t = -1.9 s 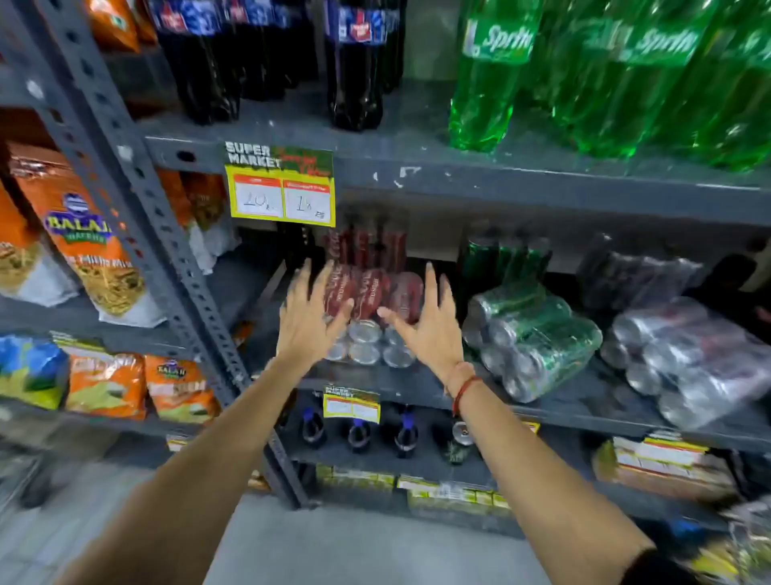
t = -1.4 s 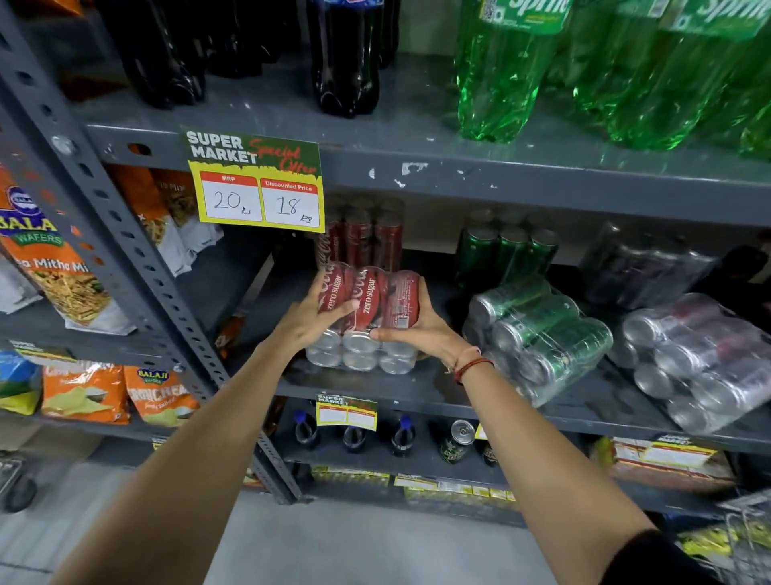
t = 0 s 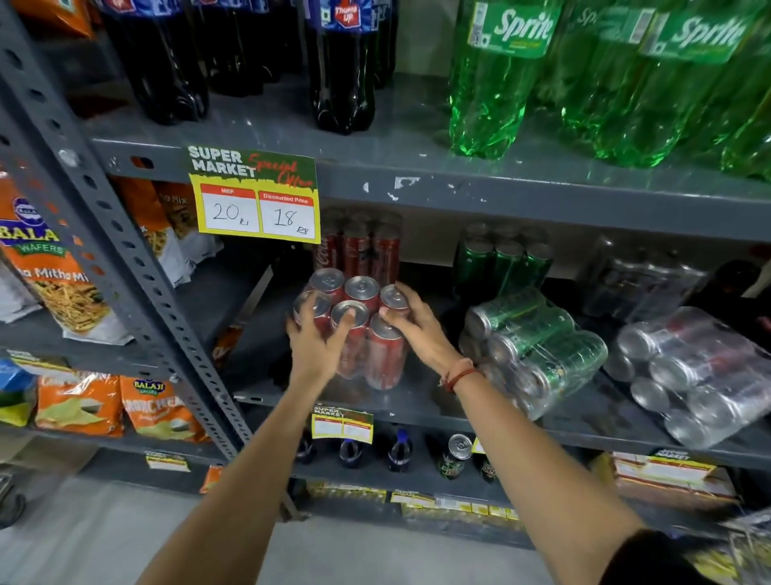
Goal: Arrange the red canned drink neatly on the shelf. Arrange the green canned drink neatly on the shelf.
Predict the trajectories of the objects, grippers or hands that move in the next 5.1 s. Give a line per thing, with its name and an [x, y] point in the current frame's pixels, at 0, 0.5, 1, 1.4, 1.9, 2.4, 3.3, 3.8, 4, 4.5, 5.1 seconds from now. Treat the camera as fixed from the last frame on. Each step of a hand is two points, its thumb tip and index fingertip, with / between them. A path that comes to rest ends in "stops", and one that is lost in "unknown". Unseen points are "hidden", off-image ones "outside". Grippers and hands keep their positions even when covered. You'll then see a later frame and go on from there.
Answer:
red Coca-Cola can six-pack: [355, 326] [342, 330] [336, 323] [337, 316] stops
green can six-pack: [534, 352] [534, 352] [534, 352] [534, 352] [534, 352] [534, 352] [529, 351] [512, 343] [517, 345] [512, 340] [535, 342]
left hand: [354, 311]/[318, 291] [323, 282]/[303, 272] [406, 344]/[332, 321] [338, 352]/[315, 296] [303, 347]/[320, 280] [416, 288]/[406, 235] [527, 324]/[501, 290] [494, 382]/[460, 330] [494, 379]/[458, 328] [520, 325]/[482, 295] [572, 352]/[509, 321]
right hand: [377, 307]/[391, 284] [379, 310]/[394, 294] [331, 295]/[338, 269] [349, 304]/[370, 284] [336, 322]/[368, 301] [501, 297]/[545, 285] [542, 345]/[582, 319] [518, 389]/[554, 338] [547, 366]/[582, 321] [538, 334]/[545, 310] [553, 294]/[558, 280]

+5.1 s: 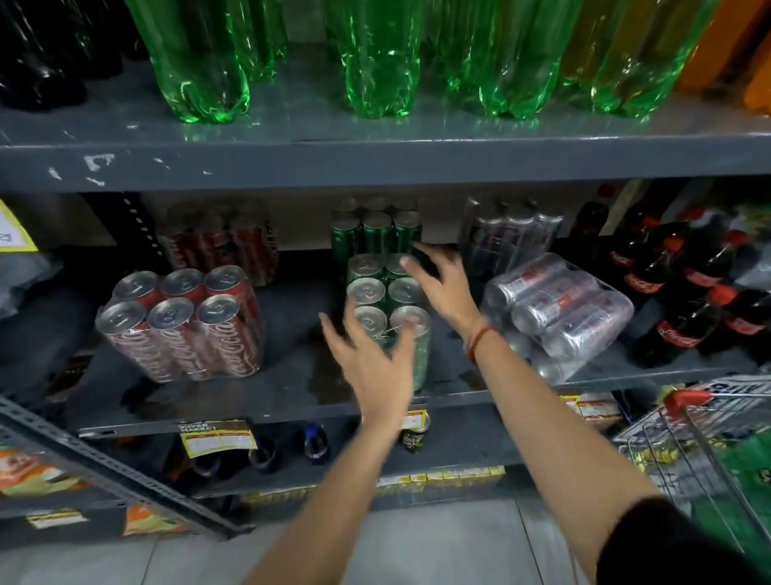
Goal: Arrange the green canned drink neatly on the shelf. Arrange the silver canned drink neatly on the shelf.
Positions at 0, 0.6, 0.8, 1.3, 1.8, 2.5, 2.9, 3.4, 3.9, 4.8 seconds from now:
silver Diet Coke can six-pack: [559, 316] [559, 316] [559, 316] [559, 316] [541, 316] [532, 309] [532, 312] [531, 308] [536, 316] [544, 299]
left hand: [412, 318]/[354, 297] [396, 344]/[357, 281] [356, 339]/[354, 271] [389, 312]/[373, 231] [567, 282]/[548, 247] [539, 323]/[505, 262] [532, 360]/[502, 297] [558, 295]/[506, 269] [521, 253]/[516, 246] [539, 327]/[517, 258]
right hand: [401, 261]/[412, 246] [408, 283]/[429, 266] [397, 293]/[427, 278] [461, 283]/[490, 257] [580, 302]/[633, 293] [560, 325]/[603, 273] [559, 346]/[606, 294] [567, 296]/[570, 268] [593, 293]/[606, 282] [574, 280]/[589, 268]

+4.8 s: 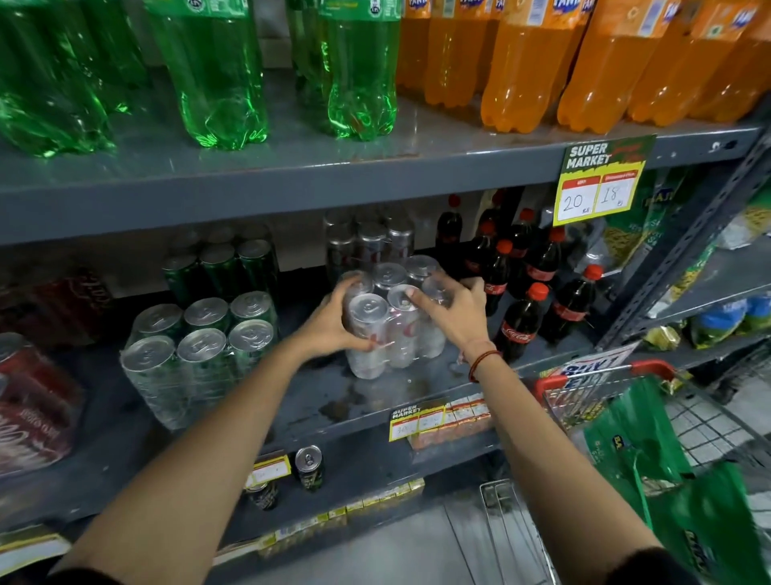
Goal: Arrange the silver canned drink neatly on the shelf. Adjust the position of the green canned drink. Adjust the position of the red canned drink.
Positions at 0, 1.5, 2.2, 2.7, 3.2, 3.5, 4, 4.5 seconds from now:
red Coca-Cola can six-pack: [34, 404] [34, 404] [34, 404] [34, 404] [34, 404] [34, 404] [59, 384] [79, 393]
green can six-pack: [200, 356] [200, 356] [198, 365] [205, 385] [203, 404] [190, 403] stops
silver Diet Coke can six-pack: [395, 316] [404, 343] [412, 342] stops
left hand: [381, 348]/[362, 279] [386, 385]/[373, 299] [189, 396]/[160, 319] [181, 427]/[158, 338] [181, 445]/[154, 351] [113, 426]/[77, 335] outside outside
right hand: [410, 296]/[430, 280] [425, 366]/[434, 297] [213, 398]/[234, 309] [239, 405]/[246, 328] [241, 422]/[250, 341] [167, 397]/[203, 307] outside outside

